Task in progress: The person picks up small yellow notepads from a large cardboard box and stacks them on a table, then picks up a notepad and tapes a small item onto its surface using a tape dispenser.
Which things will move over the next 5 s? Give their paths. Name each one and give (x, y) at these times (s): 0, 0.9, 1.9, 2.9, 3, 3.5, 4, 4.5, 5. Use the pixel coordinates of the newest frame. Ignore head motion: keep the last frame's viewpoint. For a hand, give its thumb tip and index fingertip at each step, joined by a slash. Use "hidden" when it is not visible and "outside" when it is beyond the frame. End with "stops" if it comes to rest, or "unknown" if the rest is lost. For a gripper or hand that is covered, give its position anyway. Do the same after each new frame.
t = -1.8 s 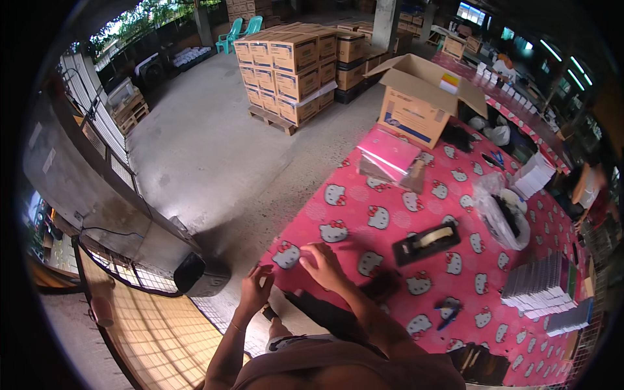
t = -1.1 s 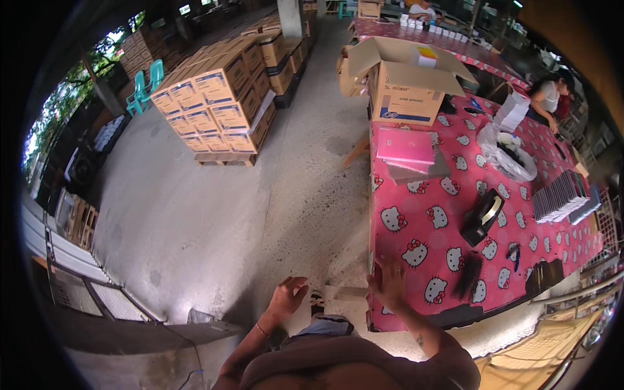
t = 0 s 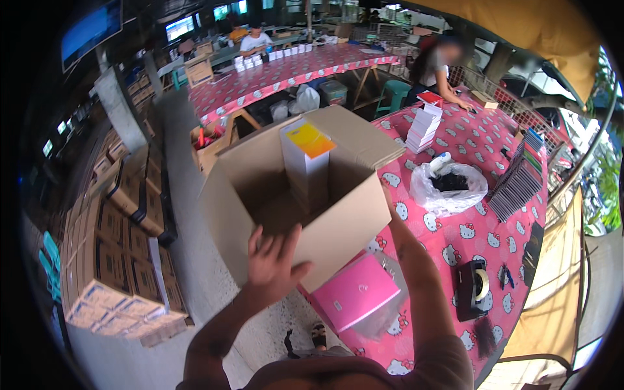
bundle of black spiral coils: hidden hidden (455, 225) (537, 301) (528, 314) (481, 331) stops
left hand: (312, 264)/(297, 227) (309, 268)/(291, 239) (303, 259)/(287, 227) (285, 243)/(275, 220) (285, 240)/(275, 217) (288, 238)/(277, 216) (296, 249)/(283, 225) (304, 247)/(295, 213) (278, 114)/(290, 122)
right hand: (370, 189)/(372, 183) (367, 234)/(369, 234) (450, 230)/(445, 213) (540, 292)/(542, 286) (534, 306)/(536, 306) (478, 337)/(485, 335) (461, 333)/(486, 315) (415, 185)/(395, 169) (326, 146)/(319, 148)

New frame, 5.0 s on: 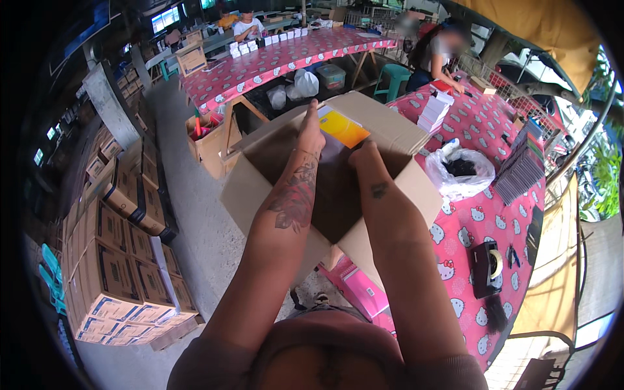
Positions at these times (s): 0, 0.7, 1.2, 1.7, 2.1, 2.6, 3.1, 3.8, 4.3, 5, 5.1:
short stack of yellow notepads: (340, 132) (335, 128) (339, 128) (339, 129) (349, 115) (517, 176) (511, 237) (503, 238) (509, 235) stops
tall stack of yellow notepads: (332, 154) (332, 154) (332, 154) (332, 154) (332, 154) (332, 154) (332, 154) (332, 154) (332, 154) (354, 157) (356, 155)
left hand: (310, 100)/(320, 109) (315, 105)/(323, 109) (320, 111)/(323, 121) (319, 111)/(324, 119) (330, 82)/(341, 87) (516, 151)/(517, 158) (514, 224)/(511, 229) (523, 206)/(524, 191) (415, 74)/(401, 67) (342, 150)/(337, 144) (343, 151)/(338, 144)
right hand: (357, 134)/(349, 136) (355, 139)/(346, 142) (360, 138)/(350, 139) (364, 117)/(347, 129) (379, 106)/(360, 111) (530, 184)/(511, 179) (520, 237)/(506, 236) (501, 224)/(509, 217) (498, 163)/(496, 154) (359, 160)/(355, 161) (358, 160)/(354, 161)

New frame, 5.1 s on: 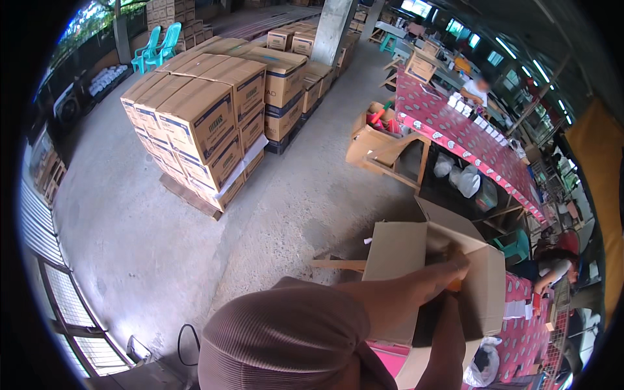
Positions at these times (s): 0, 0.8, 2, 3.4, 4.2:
tall stack of yellow notepads: (455, 280) (445, 266) (450, 265) outside (460, 381)
left hand: (453, 269)/(454, 260) (445, 262)/(447, 253) (470, 259)/(464, 248) outside/(514, 389) (475, 385)/(468, 382)
right hand: (450, 281)/(447, 277) (444, 278)/(442, 270) (450, 285)/(453, 270) outside (453, 388)/(452, 380)

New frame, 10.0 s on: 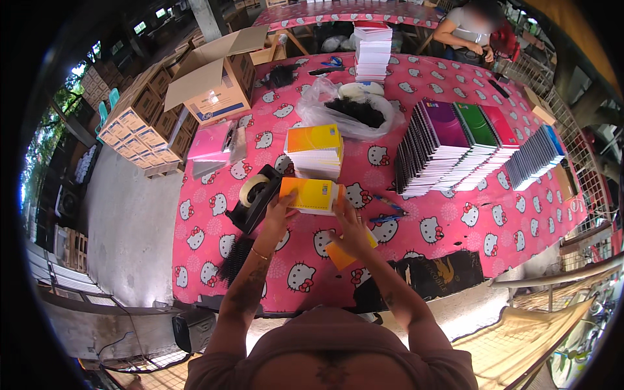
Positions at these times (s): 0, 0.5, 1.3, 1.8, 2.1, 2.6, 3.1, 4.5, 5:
short stack of yellow notepads: (309, 195) (310, 198) (315, 208) (296, 216) (301, 234) (323, 223) (320, 214) (309, 212) (316, 210)
left hand: (293, 195)/(292, 190) (296, 202)/(282, 172) (301, 250)/(294, 223) (301, 215)/(300, 196) (293, 232)/(322, 221) (315, 218)/(334, 197) (311, 242)/(319, 240) (293, 213)/(294, 203) (401, 282)/(414, 266)
right hand: (331, 233)/(336, 202) (340, 224)/(344, 194) (337, 203)/(344, 194) (339, 207)/(337, 201) (344, 175)/(338, 174) (323, 169)/(310, 176) (323, 173)/(311, 182) (350, 214)/(352, 205) (358, 273)/(364, 263)

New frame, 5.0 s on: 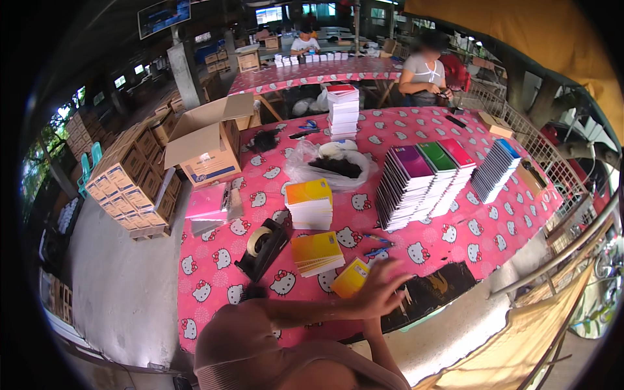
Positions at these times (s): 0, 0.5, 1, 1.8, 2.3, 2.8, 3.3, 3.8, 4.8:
bundle of black spiral coils: (253, 294) (253, 294) (253, 294) (253, 294) (253, 294) (252, 305) (263, 292) (257, 287) (239, 304)
bundle of black spiral coils: hidden hidden hidden hidden hidden (257, 305) (268, 289) stops
small yellow notepad: (351, 279) (351, 279) (351, 279) (350, 289) (329, 298) (327, 292) (325, 292) (328, 293) (326, 297)
left hand: (402, 293)/(410, 275) (436, 336)/(448, 326) (382, 307)/(386, 296) (342, 298)/(335, 279) (317, 305)/(310, 289) (265, 307)/(253, 297) (279, 296)/(267, 276) (271, 289)/(260, 270) (282, 281)/(276, 263)
right hand: (362, 301)/(365, 292) (351, 305)/(350, 297) (328, 312)/(326, 307) (354, 288)/(358, 270) (337, 301)/(335, 293) (335, 294)/(333, 288) (333, 291)/(332, 285) (337, 290)/(337, 280) (334, 295)/(334, 283)

